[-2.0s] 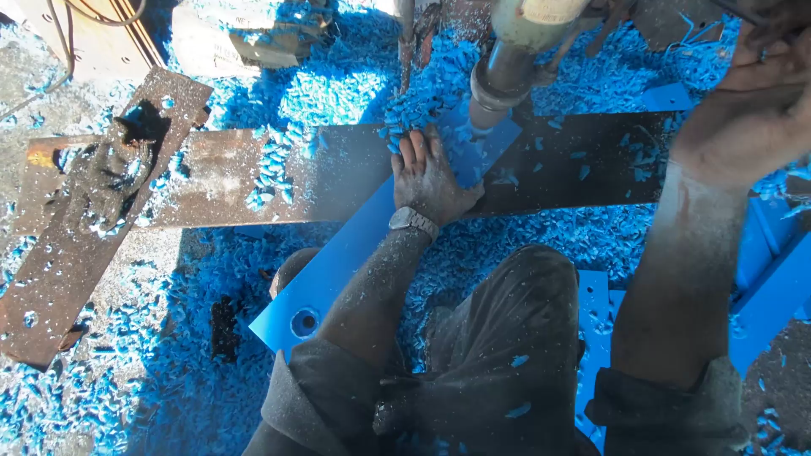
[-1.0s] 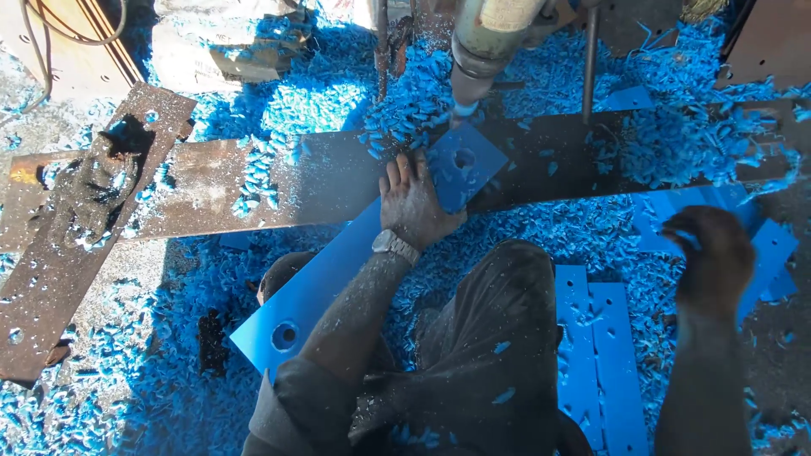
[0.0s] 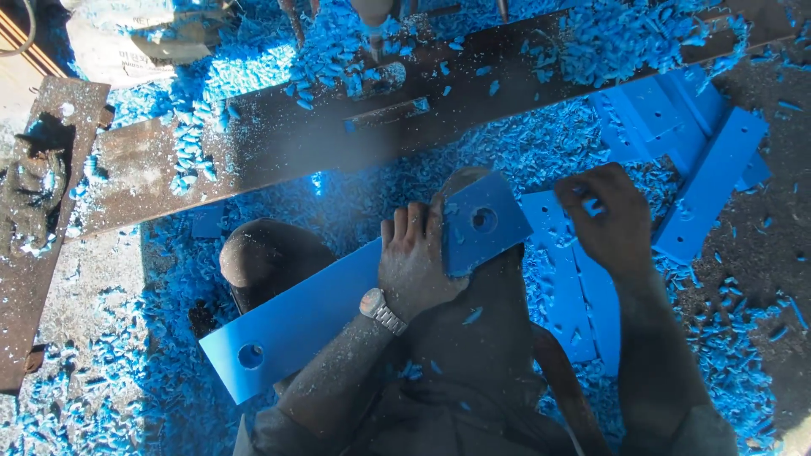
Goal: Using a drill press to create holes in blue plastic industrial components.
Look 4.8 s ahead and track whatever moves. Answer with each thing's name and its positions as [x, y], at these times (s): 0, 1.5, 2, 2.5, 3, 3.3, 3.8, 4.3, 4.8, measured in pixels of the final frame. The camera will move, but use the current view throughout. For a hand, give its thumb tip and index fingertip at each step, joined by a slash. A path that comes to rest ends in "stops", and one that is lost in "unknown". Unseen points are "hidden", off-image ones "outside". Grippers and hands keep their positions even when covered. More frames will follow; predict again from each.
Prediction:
blue plastic plate with two holes: [361, 286] outside outside outside stops
left hand: [459, 280]/[435, 196] outside outside outside outside outside outside outside/[538, 448] outside/[547, 446]
right hand: [561, 195]/[567, 181] outside outside outside outside outside outside outside outside

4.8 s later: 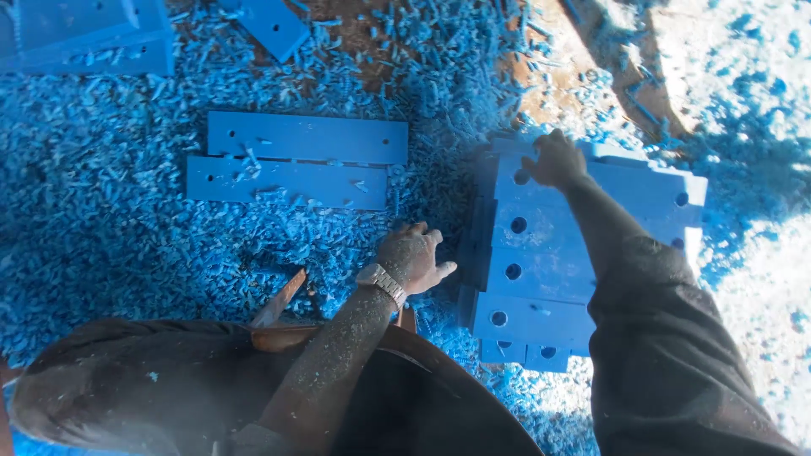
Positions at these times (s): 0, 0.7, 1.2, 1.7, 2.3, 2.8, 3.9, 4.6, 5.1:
blue plastic plate with two holes: [286, 184] [293, 202] [220, 248] [81, 303] outside outside outside outside outside
blue plastic plate with two holes: [601, 185] [608, 213] [608, 213] hidden hidden hidden hidden hidden hidden
left hand: [451, 267]/[435, 234] [392, 277]/[370, 255] [302, 216]/[289, 229] [214, 176]/[235, 178] outside outside outside outside outside
right hand: [520, 164]/[533, 147] [403, 219]/[402, 168] [364, 240]/[361, 243] [319, 280]/[282, 272] [28, 360]/[27, 362] outside outside outside unknown

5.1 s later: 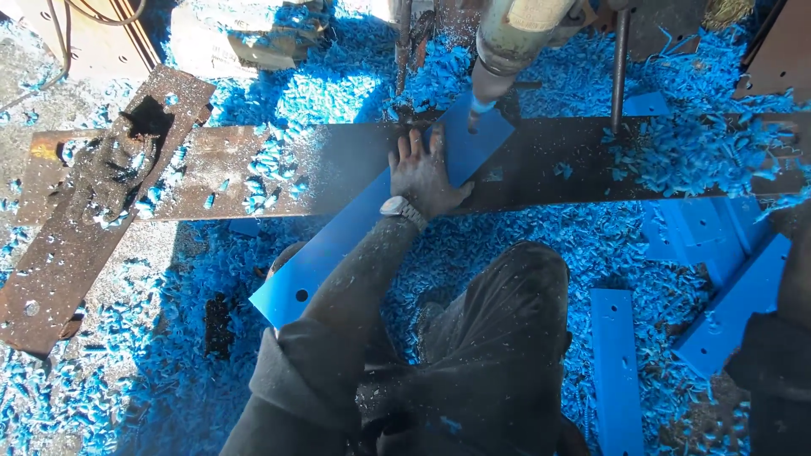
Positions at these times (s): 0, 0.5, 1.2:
black metal drill press feed lever: [680, 54] [739, 38] [678, 71]

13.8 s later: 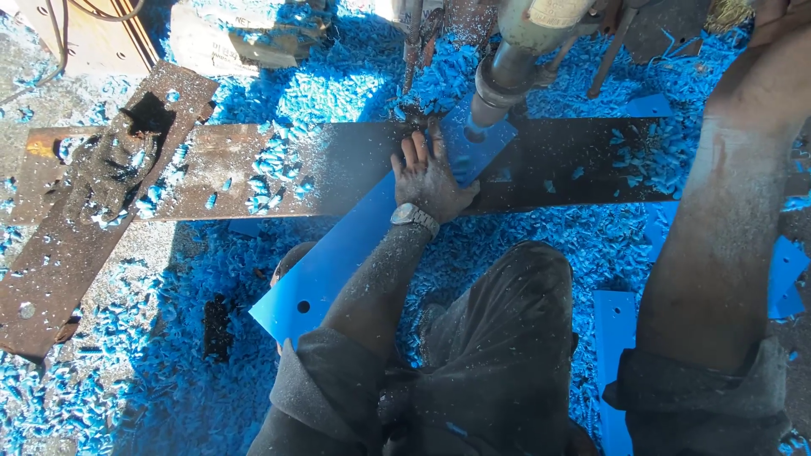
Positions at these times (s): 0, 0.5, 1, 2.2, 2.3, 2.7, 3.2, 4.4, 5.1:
black metal drill press feed lever: hidden hidden hidden [769, 11] [777, 13] [772, 12] [772, 10] [733, 16] [726, 17]

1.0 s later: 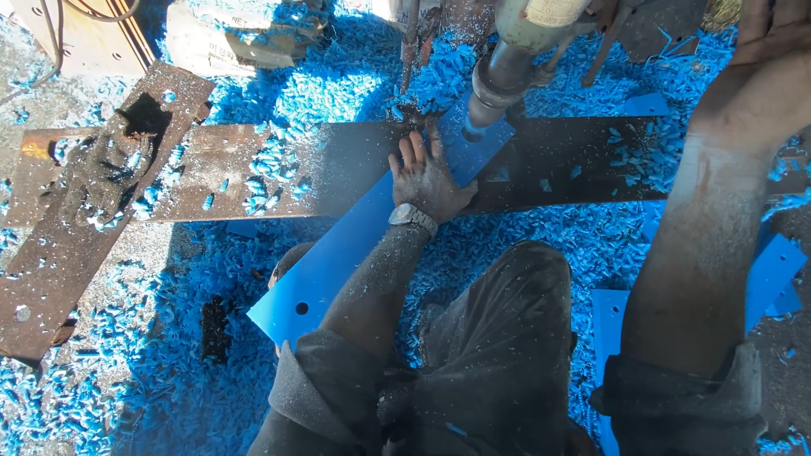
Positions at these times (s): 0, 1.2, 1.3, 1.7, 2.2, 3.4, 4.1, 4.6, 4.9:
black metal drill press feed lever: hidden [763, 13] [772, 16] [767, 14] [766, 13] [729, 18] [722, 19] [723, 16] [695, 37]
right hand: outside outside/[803, 10] outside/[800, 13] outside/[803, 11] outside/[790, 16] [808, 76]/[778, 35] [786, 80]/[763, 38] [782, 72]/[781, 21] unknown

